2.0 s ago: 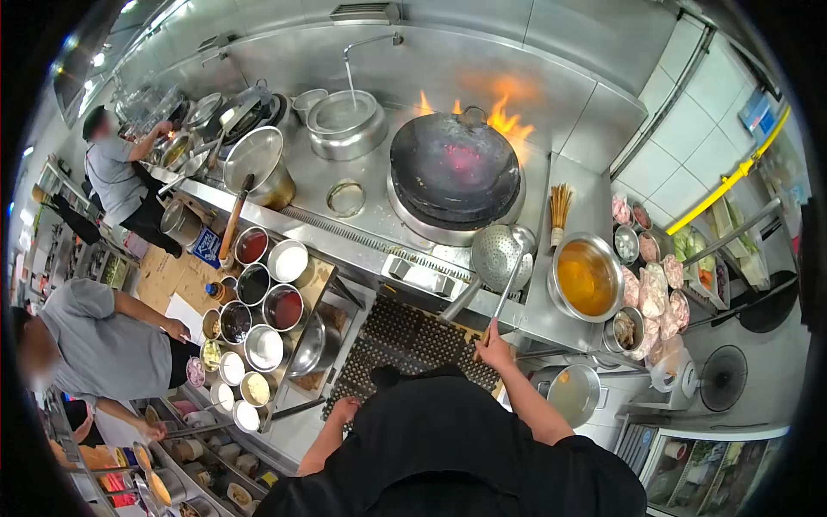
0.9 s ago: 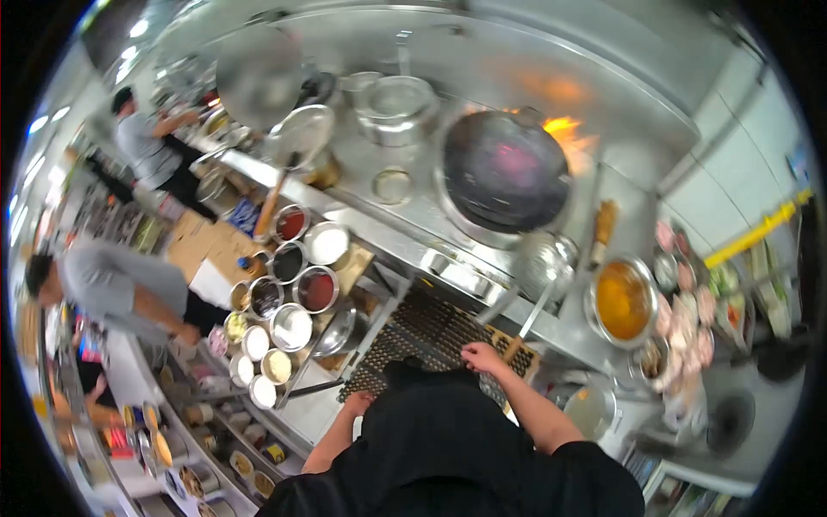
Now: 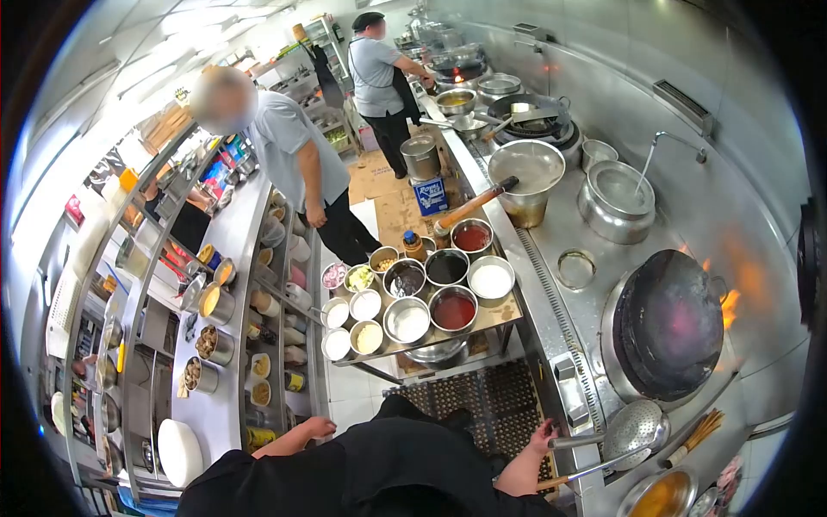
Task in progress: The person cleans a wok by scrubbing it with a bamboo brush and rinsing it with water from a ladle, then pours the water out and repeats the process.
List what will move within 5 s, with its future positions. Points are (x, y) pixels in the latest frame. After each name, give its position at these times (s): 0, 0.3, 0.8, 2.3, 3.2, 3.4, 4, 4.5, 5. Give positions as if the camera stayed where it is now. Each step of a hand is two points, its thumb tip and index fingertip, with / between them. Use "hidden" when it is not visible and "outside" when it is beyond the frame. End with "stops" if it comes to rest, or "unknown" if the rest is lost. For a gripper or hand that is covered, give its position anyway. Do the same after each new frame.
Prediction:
long steel ladle with wooden grip: (618, 459) (618, 459) (618, 459) (618, 459) (648, 455) (664, 362) (627, 193) (628, 189) (689, 280)
left hand: (335, 431)/(335, 429) (358, 402)/(360, 398) (349, 418)/(350, 416) (375, 402)/(378, 401) (445, 402)/(445, 401) (436, 402)/(439, 400) (459, 334)/(466, 332) (486, 312)/(492, 313) (592, 340)/(601, 343)
right hand: (556, 428)/(558, 423) (559, 426)/(559, 420) (558, 431)/(558, 422) (525, 440)/(516, 442) (578, 482)/(566, 490) (594, 449)/(603, 440) (618, 219)/(624, 219) (645, 204)/(638, 206) (712, 342)/(697, 332)

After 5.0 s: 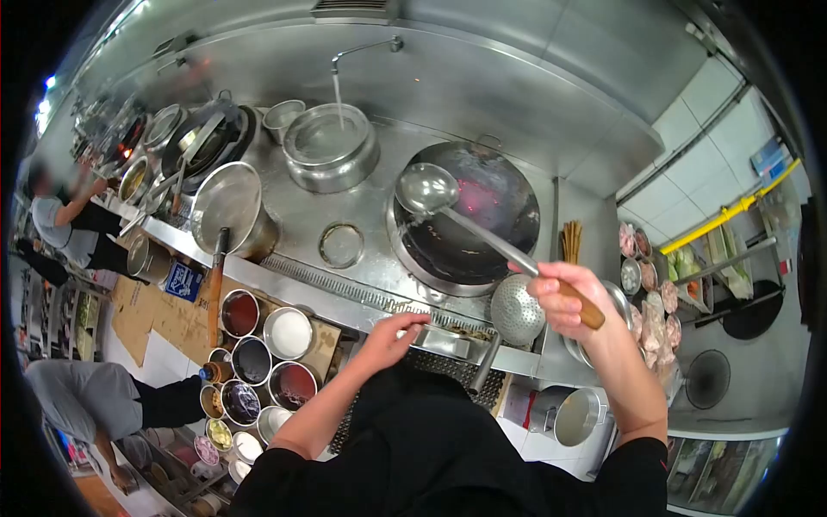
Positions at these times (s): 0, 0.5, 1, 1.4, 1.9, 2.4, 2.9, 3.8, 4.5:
long steel ladle with wooden grip: (476, 229) (510, 243) (530, 182) (579, 198) (599, 191) (555, 323) (540, 310) (540, 296) (488, 296)
left hand: (419, 328)/(428, 320) (445, 401)/(452, 391) (403, 426)/(407, 414) (377, 419)/(386, 408) (311, 462)/(316, 452) (414, 485)/(413, 475) (440, 275)/(444, 273) (429, 262)/(438, 262) (410, 253)/(412, 253)
right hand: (546, 263)/(520, 266) (553, 278)/(556, 283) (559, 215)/(563, 219) (617, 280)/(618, 249) (640, 321)/(645, 296) (537, 397)/(537, 395) (519, 399)/(524, 388) (530, 383)/(544, 365) (509, 384)/(520, 362)

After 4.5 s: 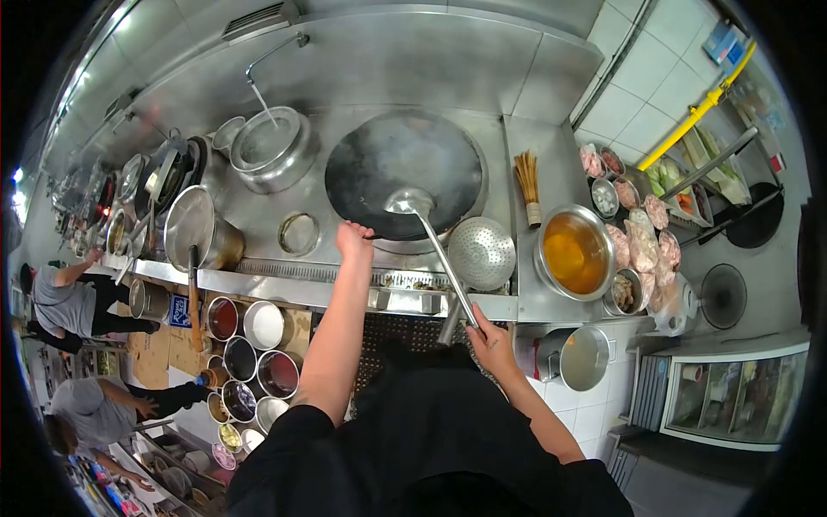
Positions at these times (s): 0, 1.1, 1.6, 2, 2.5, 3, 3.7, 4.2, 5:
black wok: (403, 174) (375, 192) (379, 183) (387, 176) (399, 175) (406, 172) stops
long steel ladle with wooden grip: (434, 244) (386, 273) (378, 266) (383, 261) (394, 250) (429, 228) (531, 226) (458, 196) (258, 156)
perforated steel skimmer: (481, 255) (481, 255) (481, 255) (481, 255) (481, 255) (481, 255) (484, 251) (326, 253) (322, 236)
left hand: (347, 221)/(348, 220) (275, 198)/(278, 208) (283, 166)/(287, 178) (303, 154)/(306, 170) (312, 157)/(314, 178) (334, 212)/(338, 217) (468, 323)/(458, 329) (359, 358)/(357, 360) (332, 303)/(340, 314)
right hand: (469, 330)/(476, 303) (418, 352)/(424, 325) (399, 344)/(409, 320) (395, 346)/(406, 320) (403, 343)/(413, 318) (440, 320)/(452, 296) (533, 329)/(545, 302) (495, 315)/(500, 281) (275, 171)/(278, 175)

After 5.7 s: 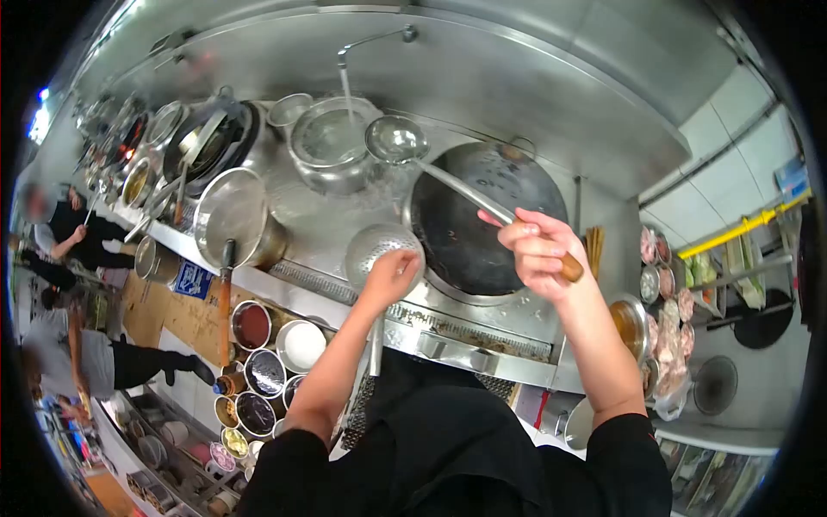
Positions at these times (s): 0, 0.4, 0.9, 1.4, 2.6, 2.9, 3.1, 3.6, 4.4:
long steel ladle with wooden grip: (446, 178) (663, 270) (649, 264) (581, 333) (539, 241) stops
bamboo wok brush: (594, 251) (594, 251) (594, 251) (594, 251) (523, 242) (487, 248) (482, 238) (458, 234) (483, 177)
left hand: (418, 264)/(416, 255) (506, 226)/(507, 227) (523, 158)/(523, 165) (488, 269)/(487, 262) (482, 297)/(474, 294) (479, 293)/(466, 292) (480, 292)/(467, 292) (490, 302)/(482, 297) (491, 309)/(488, 305)
right hand: (524, 212)/(490, 215) (601, 308)/(586, 294) (576, 349)/(596, 325) (530, 389)/(547, 376) (557, 255)/(556, 232) (519, 266)/(509, 248) (509, 254)/(501, 233) (476, 259)/(474, 244) (475, 192)/(474, 193)

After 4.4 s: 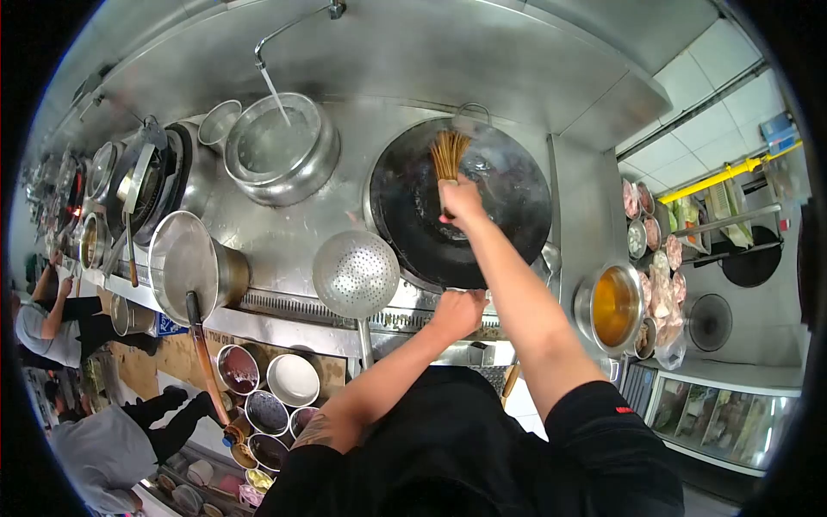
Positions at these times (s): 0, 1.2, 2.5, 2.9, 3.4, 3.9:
bamboo wok brush: (448, 162) (500, 221) (519, 242) (512, 249) (532, 185) (482, 165)
right hand: (442, 181)/(440, 181) (517, 250)/(514, 235) (545, 264)/(539, 250) (553, 258)/(545, 243) (554, 225)/(543, 211) (502, 201)/(496, 179)

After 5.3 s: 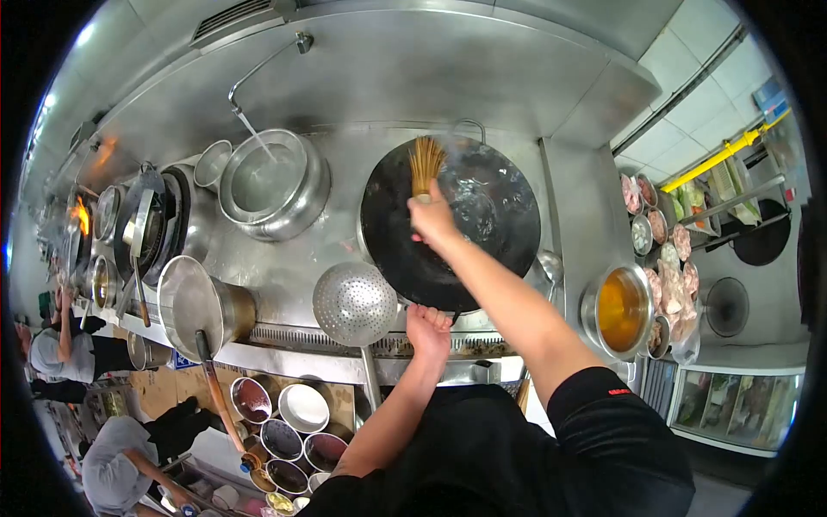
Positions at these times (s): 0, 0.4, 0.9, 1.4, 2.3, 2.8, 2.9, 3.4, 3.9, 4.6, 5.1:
bamboo wok brush: (424, 172) (391, 205) (427, 181) (456, 165) (420, 211) (440, 173) (399, 222) (437, 206) (471, 253) (491, 250) (404, 235)
left hand: (414, 304)/(425, 318) (417, 302)/(425, 318) (415, 306)/(423, 321) (416, 306)/(424, 321) (422, 307)/(432, 320) (420, 307)/(430, 322) (424, 309)/(436, 322) (410, 301)/(416, 312) (367, 276)/(384, 278) (352, 257)/(365, 263) (356, 257)/(363, 265)
right hand: (414, 200)/(430, 175) (385, 217)/(414, 194) (411, 206)/(425, 195) (433, 185)/(447, 180) (410, 235)/(419, 221) (423, 194)/(426, 196) (402, 224)/(408, 218) (438, 220)/(440, 208) (508, 278)/(493, 249) (522, 278)/(511, 250) (442, 265)/(427, 235)

